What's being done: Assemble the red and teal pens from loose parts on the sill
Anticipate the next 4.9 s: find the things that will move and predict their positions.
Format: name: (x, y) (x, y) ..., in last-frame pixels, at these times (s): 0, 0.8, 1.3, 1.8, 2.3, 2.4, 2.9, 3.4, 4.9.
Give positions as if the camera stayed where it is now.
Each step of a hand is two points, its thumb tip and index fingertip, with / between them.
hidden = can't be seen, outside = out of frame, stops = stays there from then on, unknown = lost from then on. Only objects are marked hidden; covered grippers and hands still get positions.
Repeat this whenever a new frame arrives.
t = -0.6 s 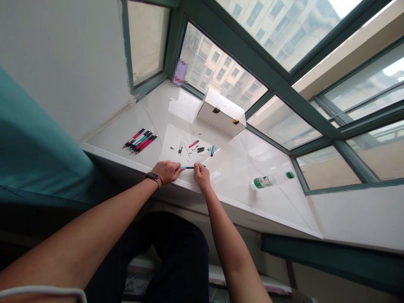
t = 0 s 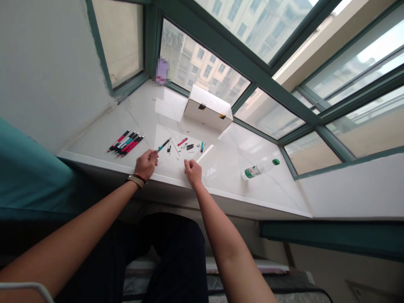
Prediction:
teal pen: (163, 146) (147, 148) (150, 152) (154, 153) stops
left hand: (158, 152)/(159, 157) (155, 149)/(153, 149) (161, 153)/(157, 154) (164, 154)/(161, 155) (165, 155)/(161, 156) (165, 156)/(161, 156) (164, 155)/(160, 155) (164, 156)/(162, 156) (161, 154)/(161, 159)
right hand: (188, 160)/(188, 168) (198, 159)/(192, 160) (189, 160)/(189, 162) (183, 150)/(179, 149) (181, 150)/(179, 148) (179, 151)/(178, 149) (175, 156)/(175, 157) (173, 159)/(173, 158) (170, 159)/(168, 164)

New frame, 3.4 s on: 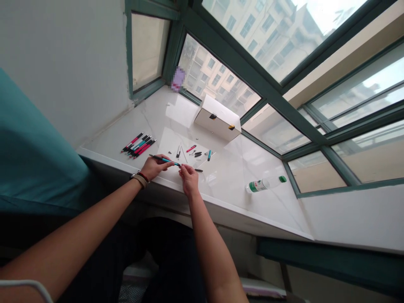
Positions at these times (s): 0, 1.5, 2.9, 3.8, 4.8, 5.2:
teal pen: (165, 161) (166, 160) (167, 161) (163, 158) (151, 151) (142, 152)
left hand: (175, 163)/(172, 162) (172, 161)/(170, 165) (172, 160)/(169, 163) (170, 157)/(167, 160) (158, 156)/(151, 155) (150, 157)/(141, 157)
right hand: (182, 167)/(182, 165) (180, 166)/(176, 171) (180, 166)/(176, 171) (184, 166)/(178, 168) stops

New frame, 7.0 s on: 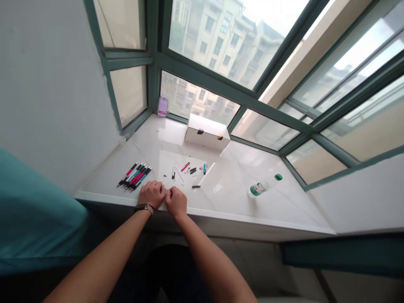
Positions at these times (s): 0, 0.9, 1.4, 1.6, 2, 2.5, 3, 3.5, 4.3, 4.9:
white pen barrel with black grip: (174, 174) (173, 172) (171, 172) (173, 177) (166, 182) (161, 183) (159, 185) (162, 179) stops
left hand: (163, 186)/(161, 189) (164, 185)/(161, 190) (166, 185)/(161, 191) (166, 185)/(161, 186) (168, 190)/(169, 180) (164, 186)/(165, 184) (165, 189)/(164, 185) (162, 189)/(164, 189) stops
right hand: (169, 190)/(169, 193) (171, 176)/(174, 175) (175, 176)/(176, 176) (176, 182)/(176, 181) (172, 187)/(172, 185) (176, 183)/(174, 181) (180, 182)/(177, 183) (196, 176)/(195, 172) (191, 176)/(191, 176) (169, 175)/(168, 177)

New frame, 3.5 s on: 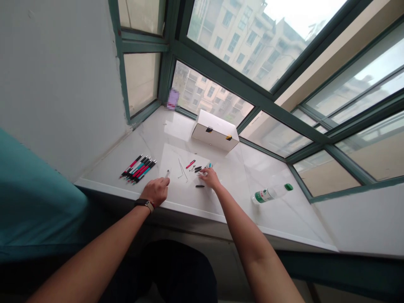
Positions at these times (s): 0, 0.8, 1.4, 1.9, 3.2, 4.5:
right hand: (201, 176)/(200, 172) (197, 175)/(196, 176) (175, 173)/(174, 174) (167, 171)/(164, 168) (195, 190)/(193, 189) (184, 174)/(185, 170)

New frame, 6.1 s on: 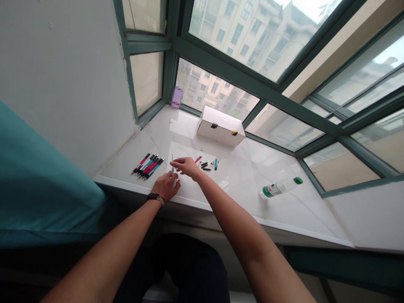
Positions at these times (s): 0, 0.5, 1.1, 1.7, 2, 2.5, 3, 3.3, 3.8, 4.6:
right hand: (171, 164)/(172, 166) (174, 161)/(174, 163) (174, 161)/(176, 165) (173, 161)/(175, 166) (174, 162)/(176, 166) (180, 164)/(181, 161) (215, 163)/(214, 161) (213, 165)/(212, 163) (198, 154)/(197, 154) (178, 153)/(178, 154)

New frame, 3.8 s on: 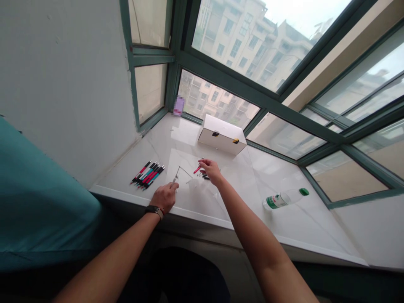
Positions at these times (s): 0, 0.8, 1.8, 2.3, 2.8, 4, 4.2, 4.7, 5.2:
thin ink refill: (177, 172) (178, 172) (177, 172) (176, 171) (174, 174) (173, 172) (170, 172) (170, 176) (168, 178)
left hand: (174, 190)/(178, 189) (174, 191)/(178, 188) (174, 190)/(178, 188) (173, 190)/(177, 188) (173, 191)/(177, 188) (174, 190)/(178, 186) (175, 189)/(178, 185) (179, 187)/(180, 182) (179, 189)/(180, 180)
right hand: (200, 162)/(198, 162) (179, 162)/(179, 162) (180, 173)/(185, 165) (221, 207)/(219, 203) (216, 206)/(221, 198) (213, 207)/(220, 196) (213, 206)/(218, 194) unknown

